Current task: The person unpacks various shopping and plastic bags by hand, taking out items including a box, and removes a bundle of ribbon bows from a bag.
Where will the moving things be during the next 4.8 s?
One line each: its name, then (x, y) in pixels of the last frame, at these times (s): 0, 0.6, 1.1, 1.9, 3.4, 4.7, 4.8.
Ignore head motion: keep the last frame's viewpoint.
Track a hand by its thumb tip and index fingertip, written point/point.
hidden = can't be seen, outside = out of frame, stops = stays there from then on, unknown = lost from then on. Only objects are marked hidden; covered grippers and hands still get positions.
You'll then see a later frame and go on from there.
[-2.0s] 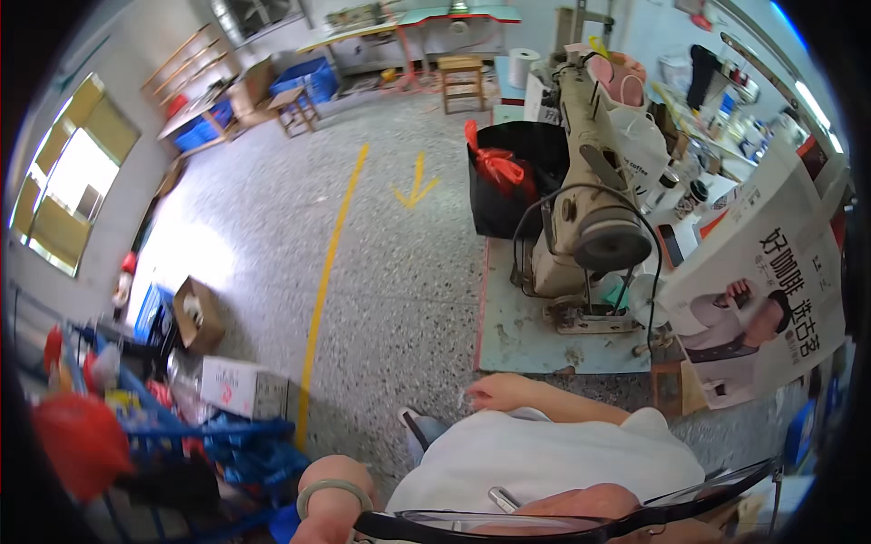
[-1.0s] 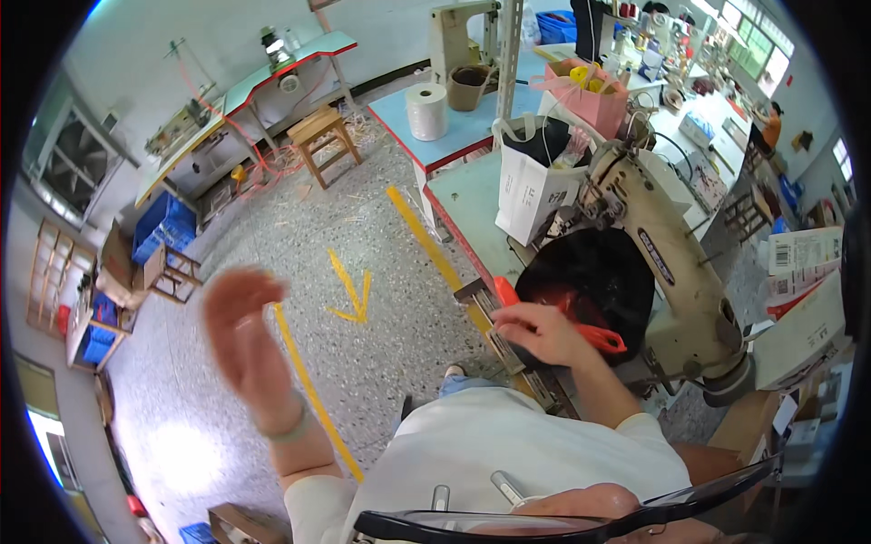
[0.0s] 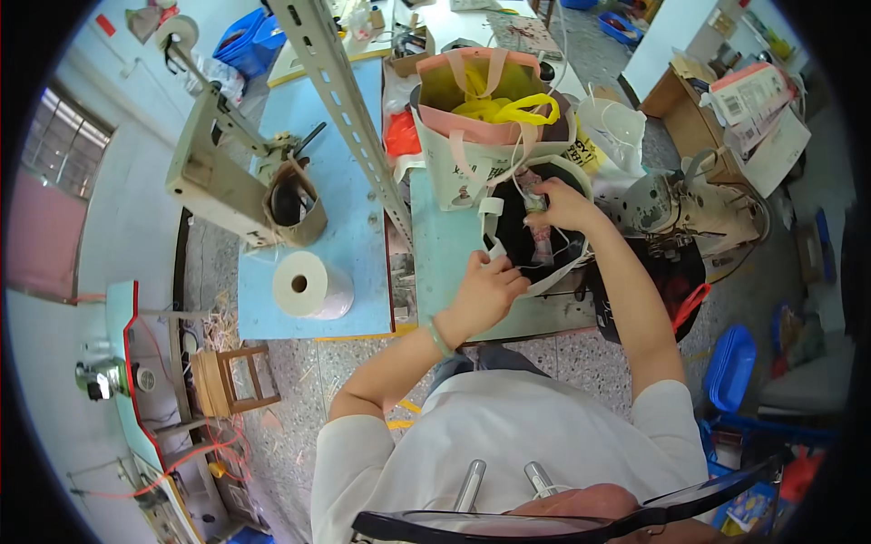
white printed tote bag with white handles: (539, 238) (531, 248) (525, 257) stops
pink patterned wrapper: (536, 218) (723, 108) (763, 314) hidden hidden hidden hidden
white charging cable: (524, 150) (524, 150) (550, 236) (570, 158) (460, 43) stops
pink tote bag with yellow plastic inside: (483, 98) (483, 98) (483, 98) (483, 98) (488, 127) (506, 167) (512, 166)
white printed tote bag with pink handles: (476, 163) (476, 163) (476, 163) (476, 163) (442, 170) (431, 164) (433, 160)
left hand: (513, 292)/(521, 289) (500, 315)/(511, 296) (511, 250)/(535, 235) (551, 126)/(566, 124) (493, 200)/(509, 182) (459, 244)/(481, 227) (466, 241)/(488, 224)
right hand: (533, 220)/(536, 189) (710, 139)/(714, 121) (763, 316)/(765, 321) (681, 284)/(679, 281) (483, 123)/(490, 113) (509, 51)/(511, 48) (484, 57)/(488, 54)

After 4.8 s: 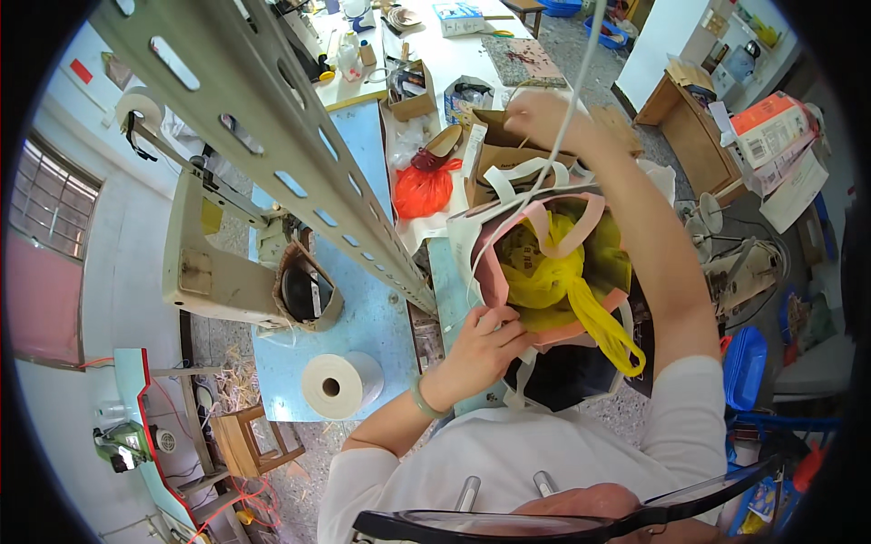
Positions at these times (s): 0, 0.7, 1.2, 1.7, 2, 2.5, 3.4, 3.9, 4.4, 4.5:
pink tote bag with yellow plastic inside: (555, 269) (536, 257) (521, 201) (513, 190) (538, 184) (580, 167) (580, 181) (552, 160) (510, 198) (510, 208)
white printed tote bag with pink handles: (465, 258) (461, 249) (508, 271) (510, 262) (528, 281) (524, 262) (521, 315) stops
black plastic bag: hidden hidden hidden hidden hidden hidden hidden (505, 272) (366, 483) (369, 471)
left hand: (510, 352)/(534, 337) (501, 324)/(525, 305) (506, 302)/(528, 280) (504, 295)/(508, 266) (495, 311)/(508, 294) (500, 302)/(513, 284) (504, 253)/(506, 249) (421, 250)/(433, 262) outside (194, 490)/(222, 510)
right hand: (513, 128)/(515, 121) (511, 190)/(517, 182) (551, 226)/(548, 222) (523, 255)/(553, 240) (565, 204)/(589, 196) (651, 165)/(658, 155) (650, 202)/(650, 200) (584, 233)/(583, 219) (525, 246)/(522, 239) (530, 267)/(530, 259)

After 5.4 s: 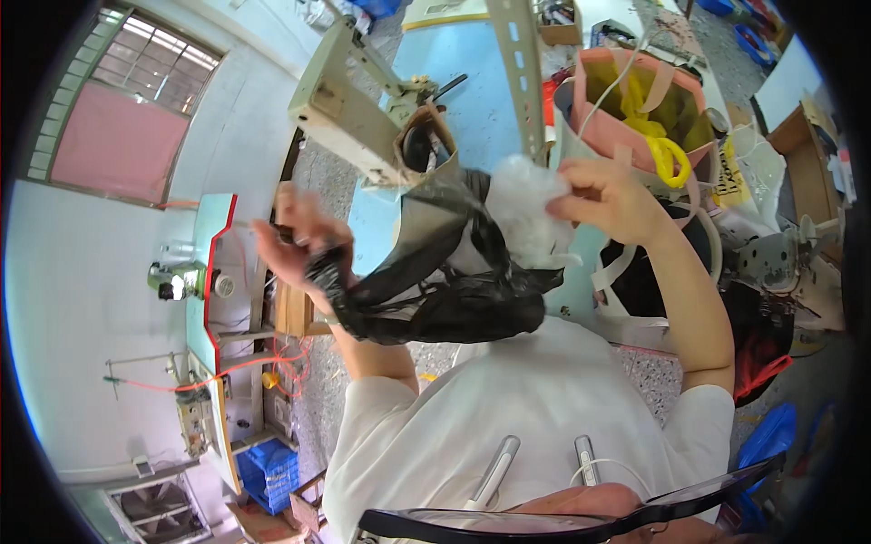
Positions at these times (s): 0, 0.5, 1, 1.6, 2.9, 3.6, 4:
black plastic bag: (435, 279) (544, 232) (534, 243) (428, 256) (557, 393) (566, 370) (539, 386)
white translucent plastic bag: (528, 211) (629, 185) (753, 96) (737, 162) hidden hidden hidden
left hand: (260, 238)/(282, 214) (546, 223)/(550, 203) (484, 238)/(475, 161) (413, 228)/(433, 216) (484, 399)/(493, 386) (481, 375)/(498, 368) (436, 371)/(461, 338)
right hand: (552, 221)/(552, 208) (667, 176)/(653, 165) (795, 118)/(786, 111) (749, 158)/(757, 148) (617, 372)/(615, 358) (665, 367)/(655, 360) (635, 403)/(654, 373)

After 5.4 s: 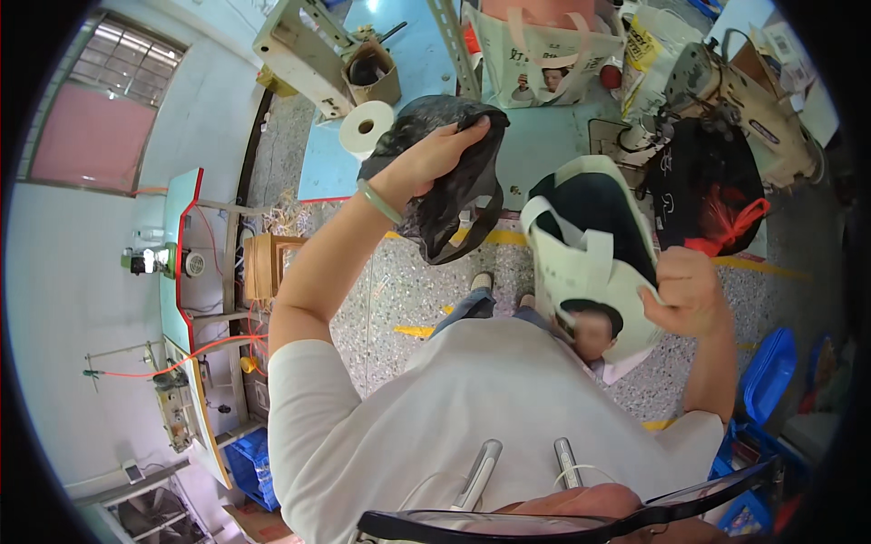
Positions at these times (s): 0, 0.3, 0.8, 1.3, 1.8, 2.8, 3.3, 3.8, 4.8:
white printed tote bag with white handles: (595, 265) (589, 267) (622, 250) (590, 229) (576, 223) (520, 210) (561, 173) (563, 134) (575, 112)
black plastic bag: (442, 170) (533, 144) (617, 151) (610, 118) (573, 110) (529, 131) (569, 99) (552, 198) (546, 184)
bundle of black ribbon bows: (599, 218) (599, 258) (616, 194) hidden hidden hidden hidden hidden hidden
left hand: (487, 122)/(495, 141) (591, 125)/(582, 146) (593, 158)/(599, 144) (581, 176)/(584, 155) (568, 188)/(549, 170) (463, 171)/(467, 166) (488, 157)/(508, 155) (507, 142)/(517, 147) (490, 130)/(506, 133)
right hand: (647, 295)/(681, 302) (655, 350)/(687, 350) (632, 244)/(647, 247) (599, 152)/(601, 147) (570, 130)/(576, 126) (580, 213)/(577, 210) (621, 210)/(629, 186) (624, 115)/(635, 132) (651, 101)/(658, 115)

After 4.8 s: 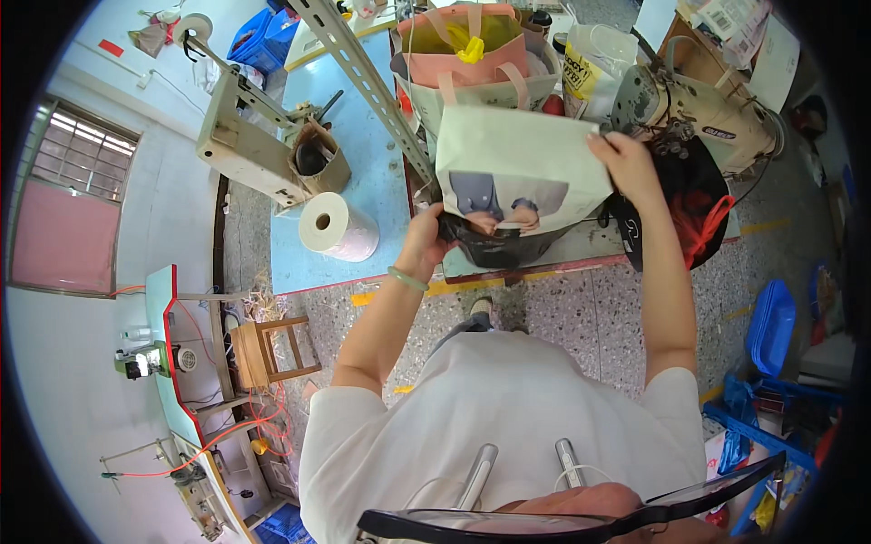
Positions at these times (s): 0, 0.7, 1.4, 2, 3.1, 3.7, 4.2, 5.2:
white printed tote bag with white handles: (520, 170) (542, 166) (592, 152) (690, 186) (702, 299) (675, 294) (680, 329) (503, 182)
black plastic bag: (506, 245) (505, 247) (483, 227) (514, 213) (558, 213) (497, 216) (511, 218) (460, 306)
bundle of black ribbon bows: hidden hidden hidden (521, 196) (572, 205) hidden hidden hidden
left hand: (441, 205)/(457, 203) (437, 209)/(440, 209) (422, 166)/(431, 168) (500, 158)/(492, 129) (549, 182)/(534, 127) (570, 237)/(578, 207) (497, 195)/(516, 185) (434, 308)/(444, 297)
right hand: (594, 143)/(604, 152) (627, 184)/(625, 166) (713, 202)/(723, 185) (737, 278)/(740, 271) (678, 269)/(672, 243) (660, 269)/(648, 241) (668, 304)/(655, 276) (504, 294)/(500, 266)

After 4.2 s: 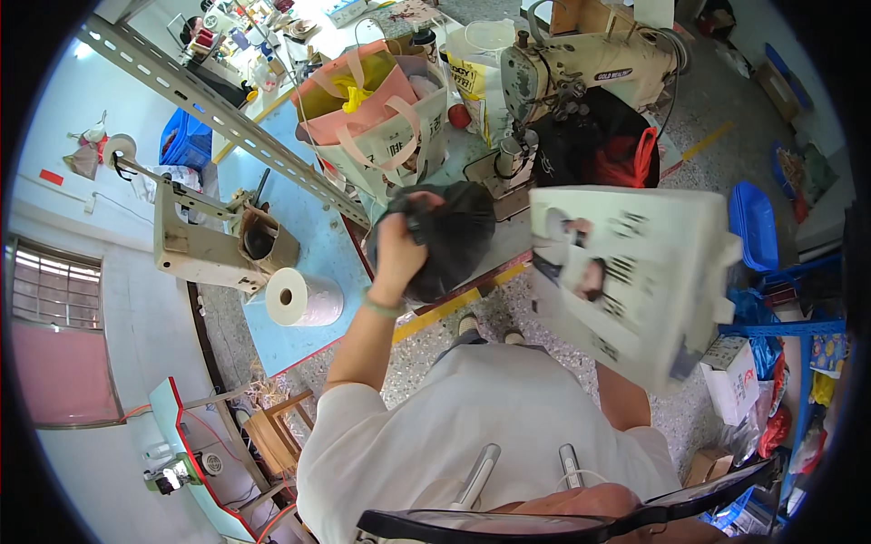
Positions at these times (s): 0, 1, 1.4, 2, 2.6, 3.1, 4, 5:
white printed tote bag with white handles: (633, 279) (415, 210) (415, 210) (415, 210) (443, 246) (450, 241) (463, 233) (441, 251)
black plastic bag: (442, 238) (419, 335) (454, 315) (564, 263) (453, 115) (485, 170) (433, 163) (424, 192)
left hand: (422, 222)/(435, 206) (398, 345)/(402, 332) (520, 324)/(537, 295) (382, 226)/(376, 208) (418, 228)/(408, 204) (421, 229)/(398, 191) (385, 206)/(375, 204) (393, 214)/(389, 210)
right hand: (624, 256)/(601, 236) (470, 308)/(458, 283) (474, 329)/(470, 288) (612, 235)/(596, 234) (550, 34)/(524, 22) (571, 115)/(563, 98) (471, 124)/(479, 106) (431, 188)/(399, 174)

